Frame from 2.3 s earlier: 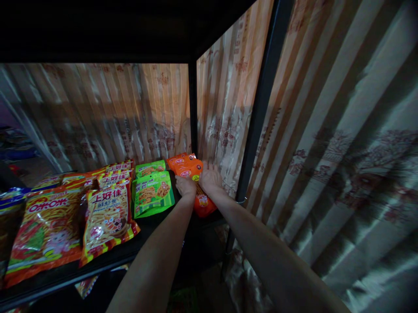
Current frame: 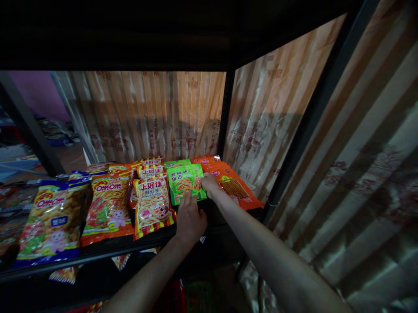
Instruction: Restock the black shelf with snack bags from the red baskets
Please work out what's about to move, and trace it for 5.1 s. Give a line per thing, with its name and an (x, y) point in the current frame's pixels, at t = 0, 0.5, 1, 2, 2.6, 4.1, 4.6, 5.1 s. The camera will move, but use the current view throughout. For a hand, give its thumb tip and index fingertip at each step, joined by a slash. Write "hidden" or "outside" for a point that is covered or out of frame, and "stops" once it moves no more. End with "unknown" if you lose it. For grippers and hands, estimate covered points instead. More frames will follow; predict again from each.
green rice crust pouch: (187, 184) (193, 179) (196, 181) (201, 194) (203, 196) (205, 196) (203, 195) (199, 189)
left hand: (199, 210)/(197, 196) (190, 181)/(178, 166) (184, 180)/(176, 167) (188, 189)/(185, 186) (190, 193)/(187, 192) (191, 191)/(190, 196) (187, 187)/(187, 192) (185, 184)/(185, 189)

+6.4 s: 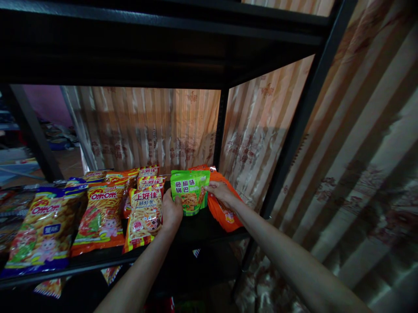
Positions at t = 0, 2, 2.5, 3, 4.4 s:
green rice crust pouch: (190, 192) (183, 177) (184, 181) stops
green rice crust pouch: (189, 173) (186, 162) (187, 165) (183, 165) (177, 164)
yellow striped prawn cracker bag: (145, 217) (145, 217) (145, 217) (145, 217) (150, 209)
left hand: (177, 197)/(175, 189) (192, 203)/(183, 189) (190, 205)/(182, 190) (190, 205)/(182, 193) (148, 229)/(146, 213)

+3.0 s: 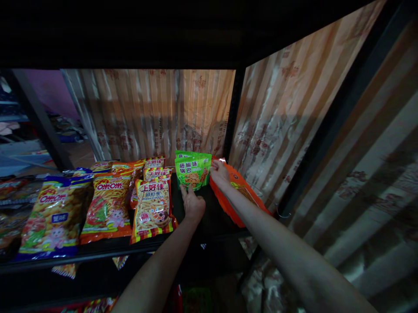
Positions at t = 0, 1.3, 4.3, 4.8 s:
yellow striped prawn cracker bag: (153, 209) (157, 200) (154, 195) (154, 195)
left hand: (198, 198)/(190, 185) (155, 222)/(152, 205) unknown

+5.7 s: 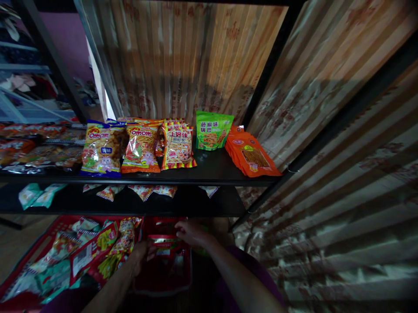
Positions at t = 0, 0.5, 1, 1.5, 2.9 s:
red scallion snack bag: (164, 247) (151, 257) (156, 237) (161, 238) (159, 242)
left hand: (153, 243)/(153, 242) (149, 248)/(150, 250) (147, 234)/(152, 241) (156, 243)/(159, 241) (155, 235)/(156, 234)
right hand: (178, 235)/(173, 229) (173, 259)/(165, 239) (172, 233)/(177, 241) (176, 216)/(173, 218) (171, 231)/(172, 232)

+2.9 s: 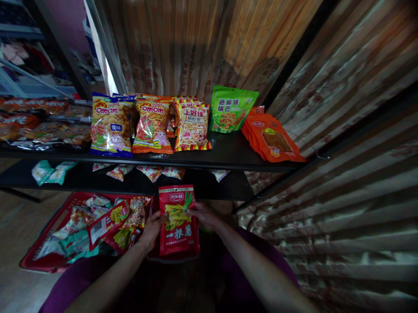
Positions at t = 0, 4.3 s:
left hand: (170, 214)/(170, 213) (164, 231)/(167, 239)

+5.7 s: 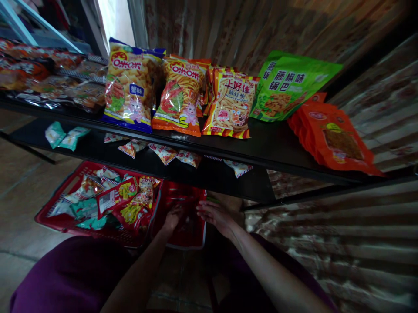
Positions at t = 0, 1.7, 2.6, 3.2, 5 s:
yellow striped prawn cracker bag: (146, 191) (163, 201) (205, 231) (226, 232) (208, 201)
left hand: (181, 210)/(182, 209) (158, 215)/(154, 208) (195, 218)/(193, 207) (215, 189)/(211, 185) (191, 210)/(192, 200)
right hand: (201, 206)/(200, 203) (185, 204)/(185, 204) (221, 242)/(211, 207) (239, 247)/(224, 215) (227, 182)/(225, 184)

